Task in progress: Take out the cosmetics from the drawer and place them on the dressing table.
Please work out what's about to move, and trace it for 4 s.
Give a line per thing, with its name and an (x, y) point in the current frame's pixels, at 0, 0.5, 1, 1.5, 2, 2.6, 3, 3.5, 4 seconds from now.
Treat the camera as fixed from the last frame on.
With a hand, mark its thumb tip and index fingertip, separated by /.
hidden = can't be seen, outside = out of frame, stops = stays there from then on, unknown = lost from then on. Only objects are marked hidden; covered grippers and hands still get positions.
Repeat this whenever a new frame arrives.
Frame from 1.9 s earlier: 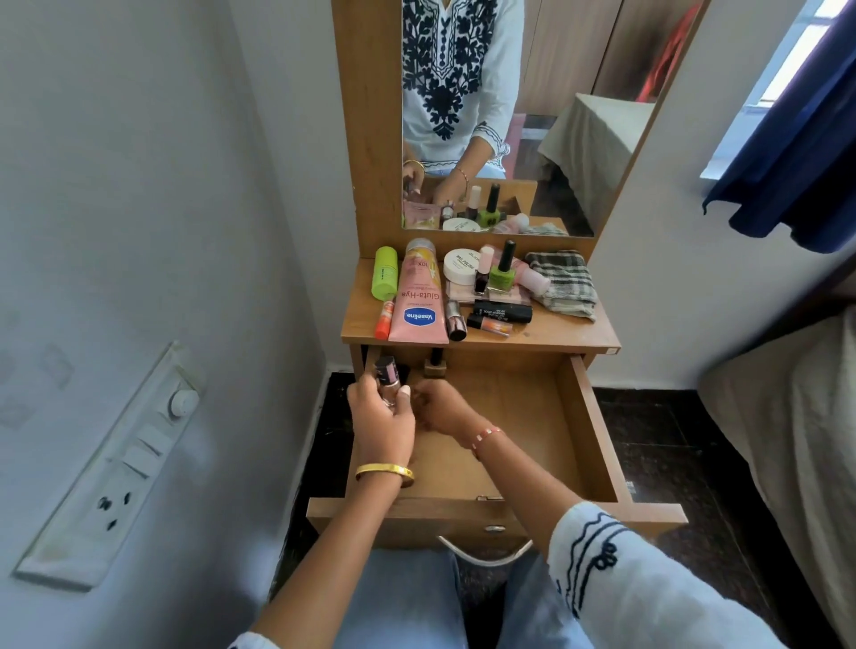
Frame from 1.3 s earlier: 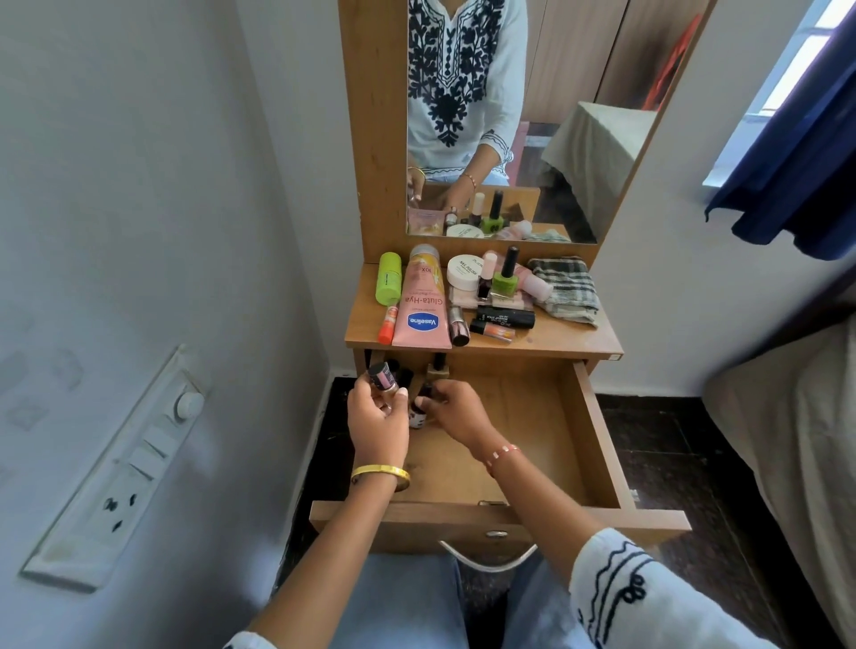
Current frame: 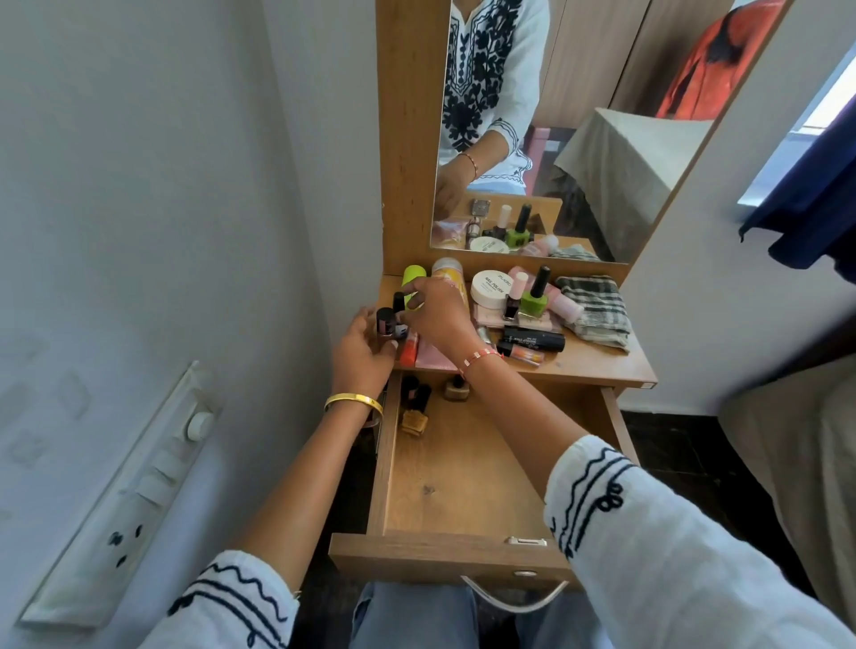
gold nail polish with tall black cap: (457, 387) (457, 387) (449, 391) (448, 405) (433, 409) (419, 402) (436, 398) (508, 339) (529, 346)
bronze nail polish with short wide cap: (408, 389) (408, 389) (408, 389) hidden hidden hidden (466, 411) (557, 344) (559, 346)
left hand: (396, 339)/(373, 306) (411, 408)/(416, 395) (437, 418)/(435, 398) (437, 415)/(433, 390) (436, 413)/(419, 388) (427, 403)/(410, 388) (442, 398)/(425, 379) (513, 337)/(496, 317) (532, 345)/(513, 319)
right hand: (399, 313)/(402, 289) (446, 412)/(447, 417) (453, 384)/(456, 386) (451, 390)/(456, 388) (448, 398)/(440, 394) (424, 395)/(423, 386) (477, 393)/(471, 395) (568, 319)/(571, 317) (561, 338)/(574, 323)

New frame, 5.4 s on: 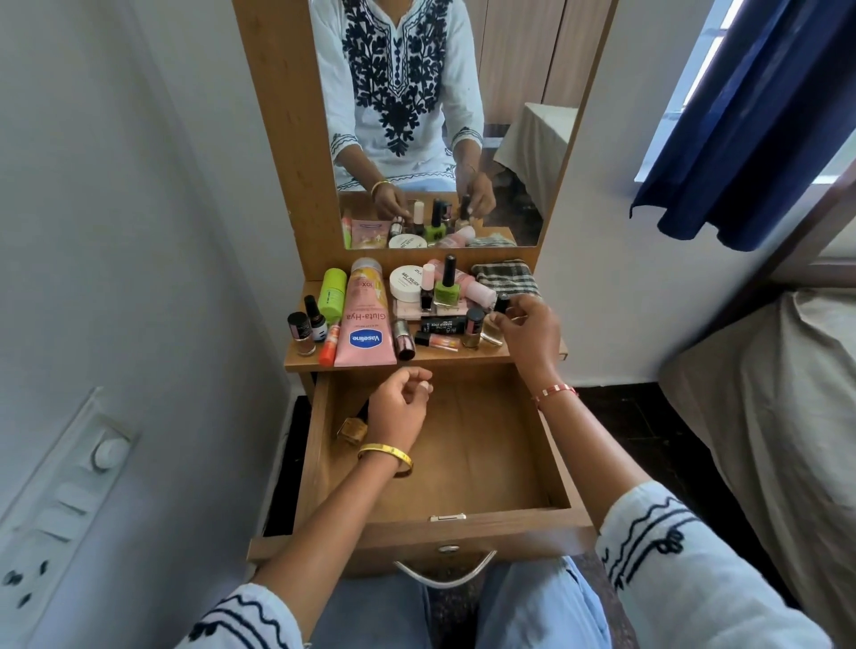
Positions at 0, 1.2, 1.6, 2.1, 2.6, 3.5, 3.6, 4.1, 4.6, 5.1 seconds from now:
orange nail polish with tall black cap: (354, 426) (378, 414) (399, 414) (405, 310) (396, 295) (400, 289) stops
left hand: (423, 381)/(430, 373) (377, 425)/(373, 413) (413, 424)/(397, 384) (382, 353)/(386, 333) (385, 341)/(385, 317) (385, 345)/(388, 322) (386, 346)/(389, 323) (434, 351)/(437, 323) (495, 288)/(498, 272) (514, 266)/(507, 264)
right hand: (494, 311)/(506, 298) (398, 411)/(400, 410) (398, 389)/(404, 395) (405, 286)/(415, 278) (396, 273)/(398, 263) (399, 258)/(403, 243) (403, 268)/(406, 255) (453, 318)/(453, 309) (553, 283)/(549, 284) (509, 287)/(531, 289)

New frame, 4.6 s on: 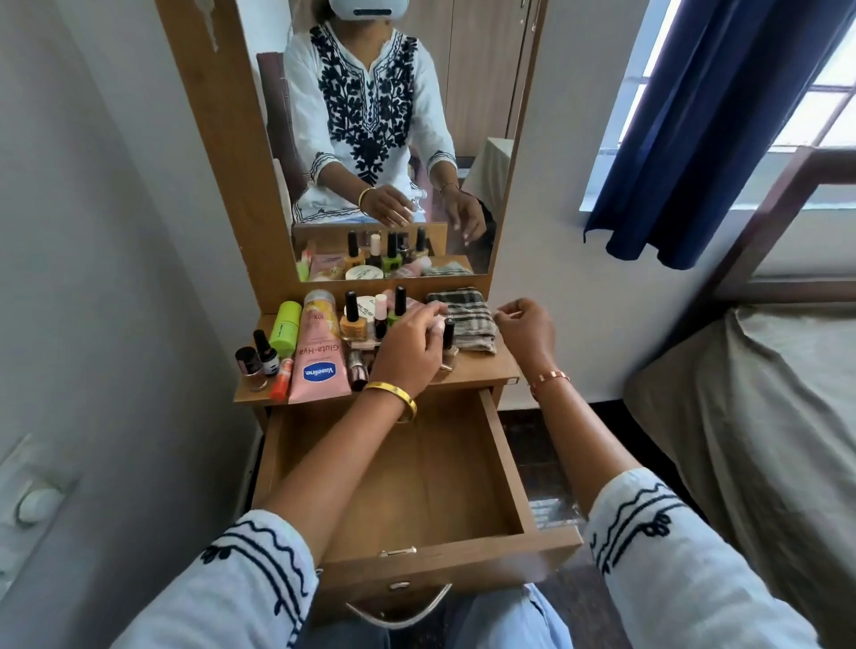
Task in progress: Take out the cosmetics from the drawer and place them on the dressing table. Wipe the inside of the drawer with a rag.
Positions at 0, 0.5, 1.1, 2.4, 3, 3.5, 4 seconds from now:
checkered cloth rag: (465, 318) (466, 317) (462, 299) (397, 354) (369, 435) (365, 449) (388, 473)
left hand: (439, 318)/(443, 302) (459, 296)/(455, 294) (470, 302)/(456, 312) (357, 340)/(361, 327) (334, 399)/(333, 397) (329, 410)/(331, 410) (330, 427)/(336, 422)
right hand: (499, 310)/(497, 311) (462, 315)/(484, 316) (466, 313)/(480, 308) (430, 330)/(417, 324) (386, 408)/(385, 392) (374, 410)/(402, 413) (389, 455)/(394, 449)

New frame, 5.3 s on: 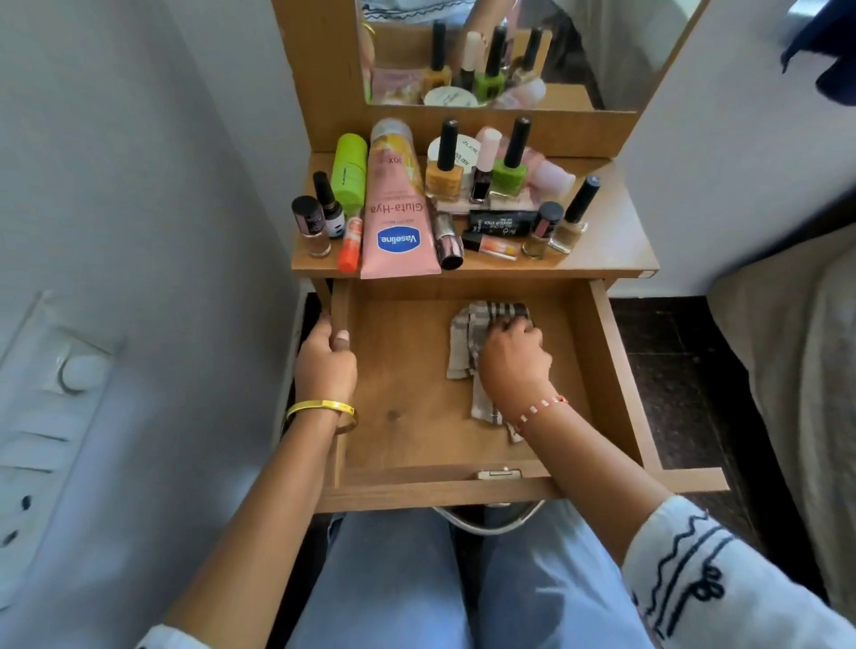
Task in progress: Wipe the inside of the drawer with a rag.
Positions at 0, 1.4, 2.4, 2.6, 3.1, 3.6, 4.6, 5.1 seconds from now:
checkered cloth rag: (477, 351) (448, 329) (372, 364) (371, 351) (416, 442) (383, 439) (545, 441) (413, 468)
left hand: (337, 331)/(334, 318) (334, 331)/(327, 301) (331, 343)/(334, 306) (335, 342)/(337, 307) (333, 345)/(331, 312) (328, 367)/(328, 330) (345, 356)/(334, 317) (342, 358)/(334, 322)
right hand: (498, 355)/(508, 322) (468, 310)/(471, 296) (357, 324)/(361, 321) (357, 321)/(363, 302) (395, 439)/(380, 438) (395, 448)/(380, 441) (542, 442)/(525, 439) (384, 472)/(376, 467)

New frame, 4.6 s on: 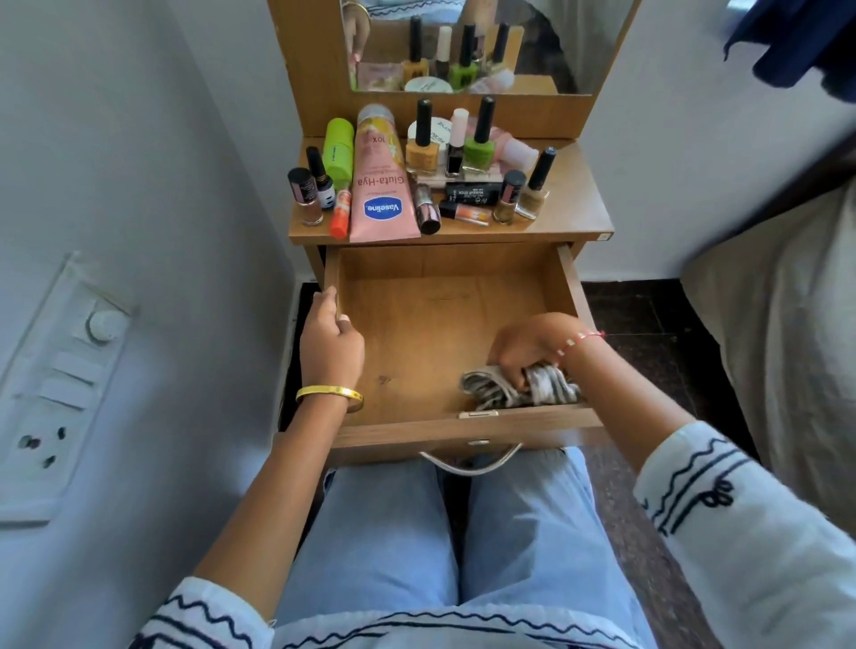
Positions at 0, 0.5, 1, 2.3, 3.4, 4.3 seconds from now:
checkered cloth rag: (518, 387) (401, 410) (439, 396) (541, 299) (523, 284) (490, 300)
left hand: (338, 312)/(327, 280) (335, 314)/(327, 285) (334, 313)/(328, 284) (402, 344)/(416, 324) (399, 335)/(408, 315) (335, 300)/(311, 273)
right hand: (514, 385)/(501, 388) (374, 411)/(367, 412) (438, 393)/(425, 399) (511, 335)/(517, 320) (518, 311)/(524, 300) (498, 267)/(523, 276)

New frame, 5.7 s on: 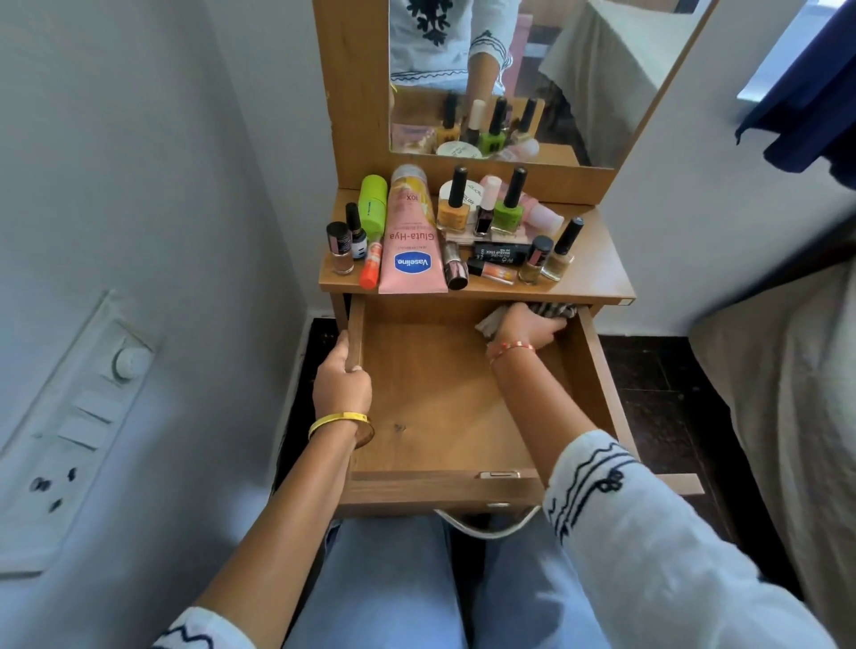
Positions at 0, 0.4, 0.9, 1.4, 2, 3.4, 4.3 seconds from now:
checkered cloth rag: (528, 316) (391, 321) (387, 361) (513, 341) (388, 401) (531, 393) (397, 348)
right hand: (515, 310)/(554, 312) (384, 316)/(407, 299) (395, 361)/(378, 347) (523, 357)/(526, 337) (401, 410)/(387, 397) (532, 393)/(530, 356) (402, 338)/(402, 327)

